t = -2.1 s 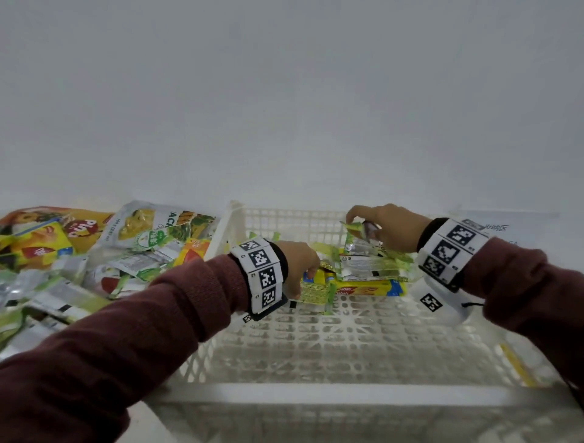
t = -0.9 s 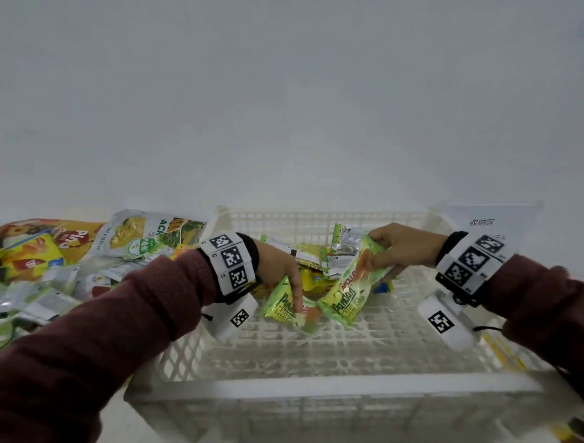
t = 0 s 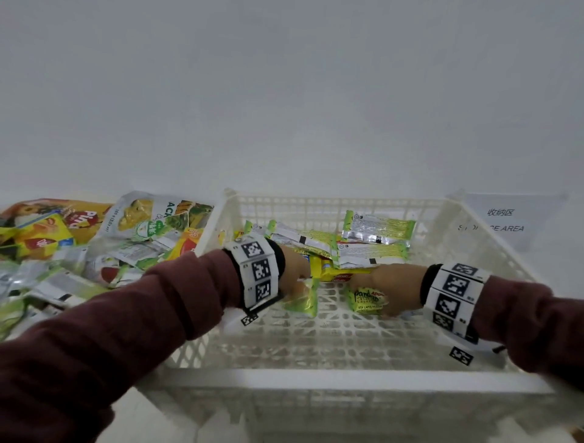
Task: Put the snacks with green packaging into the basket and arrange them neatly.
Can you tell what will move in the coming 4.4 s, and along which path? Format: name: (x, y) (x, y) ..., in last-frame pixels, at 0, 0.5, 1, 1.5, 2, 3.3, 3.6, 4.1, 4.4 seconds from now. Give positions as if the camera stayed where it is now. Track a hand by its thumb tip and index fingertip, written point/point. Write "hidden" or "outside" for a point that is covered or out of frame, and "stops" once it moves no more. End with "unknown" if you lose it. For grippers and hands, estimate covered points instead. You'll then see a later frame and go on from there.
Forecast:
green Pandan cake packet: (301, 298) (287, 305) (297, 306) (286, 299) (277, 313) stops
green Pandan cake packet: (372, 300) (351, 302) (332, 302) (329, 297) (340, 304) stops
green Pandan cake packet: (306, 241) (306, 241) (306, 241) (306, 241) (316, 248) (308, 235) (286, 299) (280, 325) (291, 332)
green Pandan cake packet: (370, 255) (370, 255) (370, 255) (370, 255) (354, 256) (360, 261) (365, 314) (369, 336) (369, 338)
left hand: (292, 289)/(295, 282) (289, 283)/(287, 273) (286, 294)/(294, 287) (283, 286)/(277, 290) (303, 251)/(290, 247) (301, 204)/(305, 184) (278, 270)/(299, 253) (262, 304)/(256, 291) (282, 320)/(295, 291)
right hand: (381, 312)/(348, 286) (358, 301)/(332, 286) (348, 306)/(325, 290) (339, 339)/(318, 293) (354, 264)/(337, 253) (357, 228)/(347, 227) (373, 293)/(358, 288) (387, 322)/(362, 302) (364, 331)/(335, 314)

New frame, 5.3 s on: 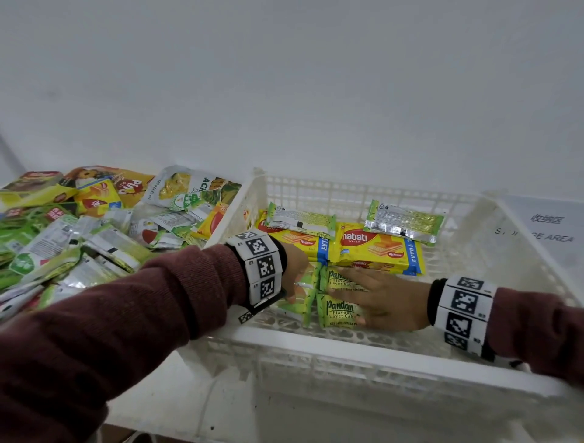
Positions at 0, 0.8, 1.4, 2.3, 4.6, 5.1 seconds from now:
green Pandan cake packet: (354, 312) (344, 308) (350, 299) stops
green Pandan cake packet: (300, 221) (300, 221) (327, 227) (306, 200) hidden hidden
green Pandan cake packet: (403, 222) (403, 222) (382, 221) (419, 227) (365, 338) (360, 339)
left hand: (296, 297)/(292, 276) (294, 298)/(304, 268) (313, 237)/(323, 218) (302, 172)/(325, 177) unknown
right hand: (350, 325)/(324, 291) (351, 325)/(332, 278) (373, 212)/(353, 196) (415, 199)/(407, 194) (377, 345)/(369, 325) (361, 343)/(353, 322)

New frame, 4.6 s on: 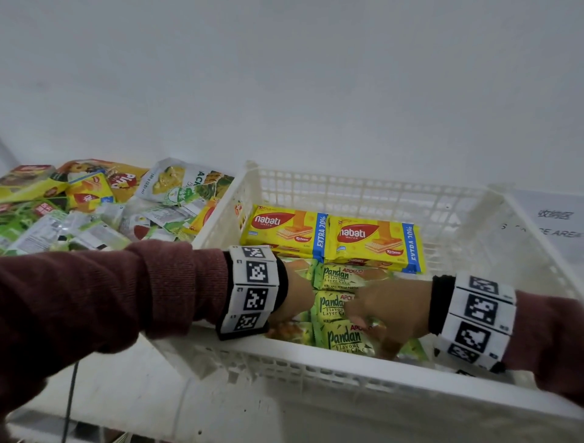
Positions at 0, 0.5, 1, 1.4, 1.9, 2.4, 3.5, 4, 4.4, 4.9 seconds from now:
green Pandan cake packet: hidden hidden (280, 331) (262, 327) (257, 326) stops
green Pandan cake packet: (360, 339) (356, 340) (350, 341) stops
green Pandan cake packet: hidden hidden hidden hidden hidden hidden (49, 259) (20, 231) (16, 294) (58, 261)
green Pandan cake packet: hidden hidden hidden hidden hidden hidden (94, 236) (101, 227) (83, 250) (90, 236)
right hand: (373, 347)/(364, 326) (356, 345)/(348, 323) (349, 342)/(309, 309) (332, 356)/(320, 285) (323, 351)/(316, 286) (335, 313)/(320, 273) (95, 255)/(114, 221) (105, 225)/(112, 218) (67, 279)/(101, 249) (91, 259)/(102, 253)

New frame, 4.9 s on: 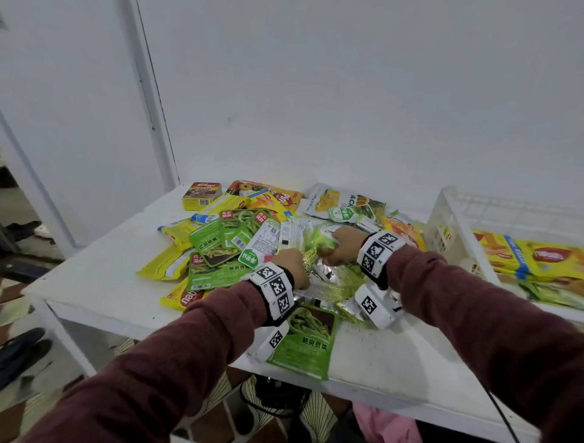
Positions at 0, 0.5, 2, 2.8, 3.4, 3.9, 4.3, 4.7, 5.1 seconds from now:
green Pandan cake packet: (308, 259) (314, 222) (518, 134) (494, 232) (512, 217) (533, 230) (512, 273) (508, 303) (510, 309)
green Pandan cake packet: (323, 241) (369, 213) outside (545, 244) (571, 205) outside outside (577, 297) (582, 308)
green Pandan cake packet: hidden (330, 264) outside outside outside stops
green Pandan cake packet: hidden (379, 257) outside outside outside stops
green Pandan cake packet: hidden hidden (554, 163) (525, 208) (512, 229) stops
left hand: (307, 283)/(299, 278) (313, 239)/(301, 237) (513, 155)/(502, 153) (494, 230)/(491, 218) (539, 211)/(532, 210) (543, 217)/(547, 211) (531, 247)/(516, 235) (501, 243)/(494, 240) (520, 285)/(519, 277)
right hand: (324, 261)/(332, 256) (372, 236)/(367, 231) outside (571, 244)/(545, 223) (576, 221)/(572, 203) outside outside outside outside/(556, 280)

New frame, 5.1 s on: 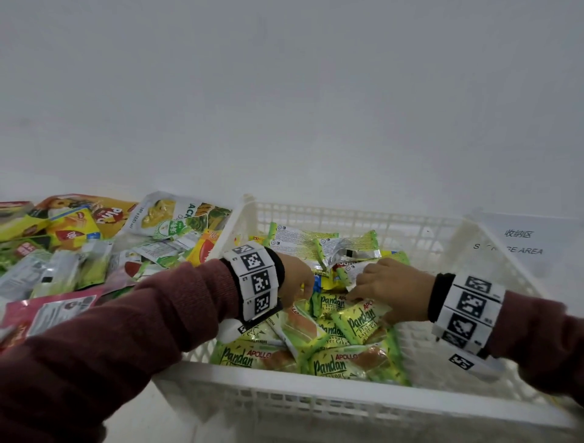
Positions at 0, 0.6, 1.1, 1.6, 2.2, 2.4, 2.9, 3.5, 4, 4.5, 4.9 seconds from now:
green Pandan cake packet: (297, 329) (290, 317) (288, 298) (290, 298) (296, 297) (296, 296) (301, 297) (290, 299) stops
green Pandan cake packet: (363, 319) (337, 297) (342, 300) (339, 300) (336, 298) (338, 299) (338, 301) (355, 302) stops
green Pandan cake packet: (308, 265) (308, 265) (308, 265) (308, 265) (308, 265) (308, 265) (308, 265) (316, 259) (315, 247) (300, 229) (318, 248)
green Pandan cake packet: (356, 273) (356, 273) (356, 273) (356, 273) (356, 273) (356, 273) (356, 273) (373, 275) (370, 247) (410, 247) (387, 258)
left hand: (293, 305)/(308, 291) (283, 292)/(282, 287) (277, 269)/(276, 273) (301, 289)/(290, 280) (276, 317)/(286, 309) (286, 314)/(288, 294) (296, 326)/(307, 288) (299, 269)/(302, 246) (302, 245)/(293, 243) (318, 217)/(297, 232) (324, 234)/(303, 227)
right hand: (372, 317)/(339, 292) (337, 311)/(333, 292) (333, 293)/(331, 282) (340, 297)/(321, 281) (344, 335)/(323, 299) (334, 327)/(321, 295) (338, 337)/(323, 297) (372, 293)/(360, 265) (384, 247)/(351, 236) (391, 227)/(402, 225) (393, 243)/(380, 223)

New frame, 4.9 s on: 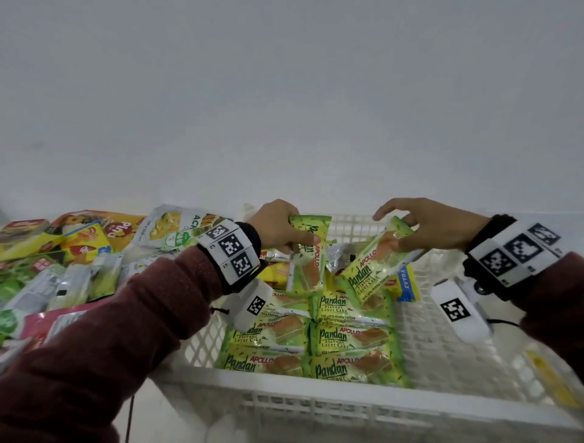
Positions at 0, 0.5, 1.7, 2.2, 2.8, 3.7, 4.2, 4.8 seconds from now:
green Pandan cake packet: (308, 253) (303, 306) (289, 336) (284, 339) (258, 336) stops
green Pandan cake packet: (379, 260) (361, 327) (344, 336) (340, 338) (349, 336) stops
green Pandan cake packet: (276, 256) (276, 256) (276, 256) (276, 256) (312, 249) (319, 227) (298, 251) (287, 323)
green Pandan cake packet: (340, 257) (340, 257) (340, 257) (340, 257) (332, 254) (375, 230) (358, 285) (364, 368)
left hand: (321, 240)/(301, 234) (297, 274)/(291, 261) (283, 320)/(287, 297) (285, 324)/(286, 301) (305, 249)/(303, 241) (310, 220)/(309, 221) (312, 226)/(301, 223) (280, 302)/(293, 293)
right hand: (390, 246)/(376, 226) (370, 315)/(372, 302) (373, 374)/(369, 368) (375, 369)/(362, 371) (318, 258)/(322, 236) (372, 220)/(377, 215) (384, 272)/(365, 258) (385, 375)/(368, 360)

